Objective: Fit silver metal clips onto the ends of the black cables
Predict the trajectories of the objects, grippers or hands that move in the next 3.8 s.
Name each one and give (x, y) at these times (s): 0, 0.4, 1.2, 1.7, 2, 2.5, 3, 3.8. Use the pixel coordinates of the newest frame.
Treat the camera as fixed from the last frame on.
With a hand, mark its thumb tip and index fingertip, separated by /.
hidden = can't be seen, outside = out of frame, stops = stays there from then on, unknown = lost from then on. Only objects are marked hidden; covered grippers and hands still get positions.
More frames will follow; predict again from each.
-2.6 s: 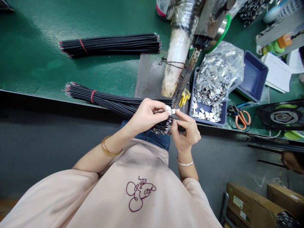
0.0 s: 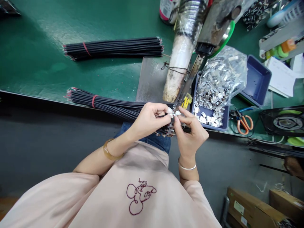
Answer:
silver metal clip: (177, 113) (176, 114) (177, 118) (178, 121) (175, 117) (175, 118) (177, 117) (176, 114)
left hand: (172, 117)/(166, 122) (172, 118)/(167, 122) (172, 120)/(169, 125) (171, 123)/(171, 127) (165, 121)/(166, 129) (167, 122)/(165, 129) (170, 121)/(168, 125) (172, 115)/(167, 120)
right hand: (176, 119)/(176, 121) (177, 119)/(177, 121) (175, 124)/(176, 125) (186, 119)/(187, 121) (172, 124)/(175, 123) (172, 123)/(172, 120) (200, 128)/(206, 122) (176, 120)/(176, 122)

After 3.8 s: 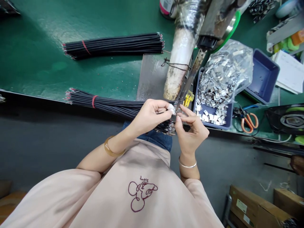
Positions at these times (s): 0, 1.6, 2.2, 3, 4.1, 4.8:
black cable bundle with red band: (117, 107) (125, 108) (83, 130) (115, 84) (124, 96) (124, 96)
left hand: (173, 113)/(168, 118) (133, 113)/(146, 112) (102, 138)/(101, 136) unknown
right hand: (177, 118)/(177, 121) (221, 132)/(222, 128) (119, 157)/(120, 126) (154, 112)/(151, 110) (214, 122)/(211, 122) (209, 112)/(209, 114)

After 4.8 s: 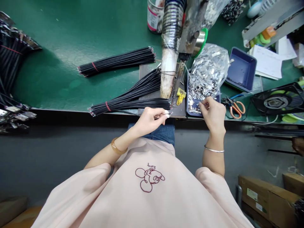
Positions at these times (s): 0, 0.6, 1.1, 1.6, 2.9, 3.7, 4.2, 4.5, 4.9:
silver metal clip: hidden hidden (199, 103) (171, 112) (171, 110) (173, 108) (173, 106) (172, 106) (173, 108)
left hand: (168, 116)/(166, 122) (171, 115)/(168, 116) (171, 114)/(169, 115) (172, 116)/(169, 117) (171, 111)/(169, 115) (172, 111)/(171, 113) (170, 109)/(170, 110) (169, 109)/(169, 112) (169, 111)/(169, 115)
right hand: (200, 105)/(201, 106) (201, 104)/(200, 105) (202, 102)/(200, 105) (173, 114)/(172, 115) (175, 116)/(174, 118) (176, 112)/(174, 115) stops

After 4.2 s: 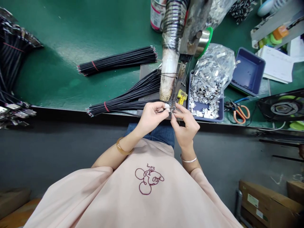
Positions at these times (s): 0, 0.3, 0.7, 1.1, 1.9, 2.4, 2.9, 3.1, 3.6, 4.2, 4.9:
silver metal clip: (173, 109) (172, 109) (173, 111) (172, 113) (171, 112) (174, 114) (172, 120) (172, 118) (172, 118) (171, 112) (172, 111)
left hand: (170, 112)/(170, 113) (169, 112)/(169, 115) (169, 114)/(169, 118) (170, 116)/(169, 119) (171, 114)/(167, 118) (171, 115)/(168, 119) (168, 121)/(164, 128) (168, 118)/(161, 128) (170, 120)/(169, 122) (172, 114)/(168, 117) (171, 114)/(168, 117)
right hand: (174, 116)/(173, 117) (174, 115)/(173, 115) (174, 115)/(173, 116) (174, 118)/(174, 119) (174, 116)/(173, 116) (174, 118)/(173, 118) (177, 115)/(179, 117) (175, 120)/(174, 118) (187, 118)/(185, 117) (175, 116)/(173, 116) (175, 117)/(175, 120)

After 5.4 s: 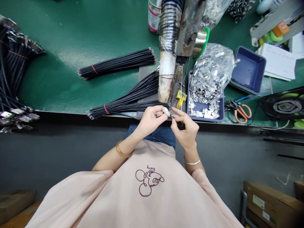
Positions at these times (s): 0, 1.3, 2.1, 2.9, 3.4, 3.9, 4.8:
silver metal clip: (171, 113) (162, 133) stops
silver metal clip: hidden hidden (169, 117) (172, 115) (171, 114) stops
left hand: (169, 115)/(166, 119) (165, 122)/(166, 126) (171, 120)/(168, 123) (170, 120)/(168, 120) (169, 116)/(168, 117) stops
right hand: (174, 120)/(174, 122) (200, 108)/(202, 112) (172, 119)/(170, 119) (177, 122)/(175, 121) (175, 121)/(175, 121) (174, 121)/(173, 122) (174, 117)/(173, 119)

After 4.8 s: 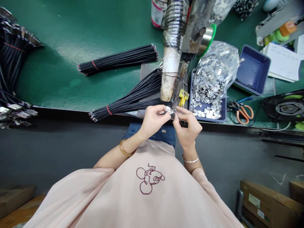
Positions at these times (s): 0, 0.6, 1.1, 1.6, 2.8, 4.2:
silver metal clip: (173, 111) (174, 113) (174, 113) (173, 108) (175, 118) (174, 111)
left hand: (171, 114)/(170, 116) (171, 115)/(171, 118) (171, 117)/(171, 121) (170, 112)/(171, 116) (171, 120)/(169, 124) (172, 115)/(169, 116)
right hand: (176, 116)/(175, 118) (175, 119)/(174, 118) (176, 116)/(175, 117) (174, 113)/(174, 115) (191, 118)/(192, 114) (176, 118)/(176, 122)

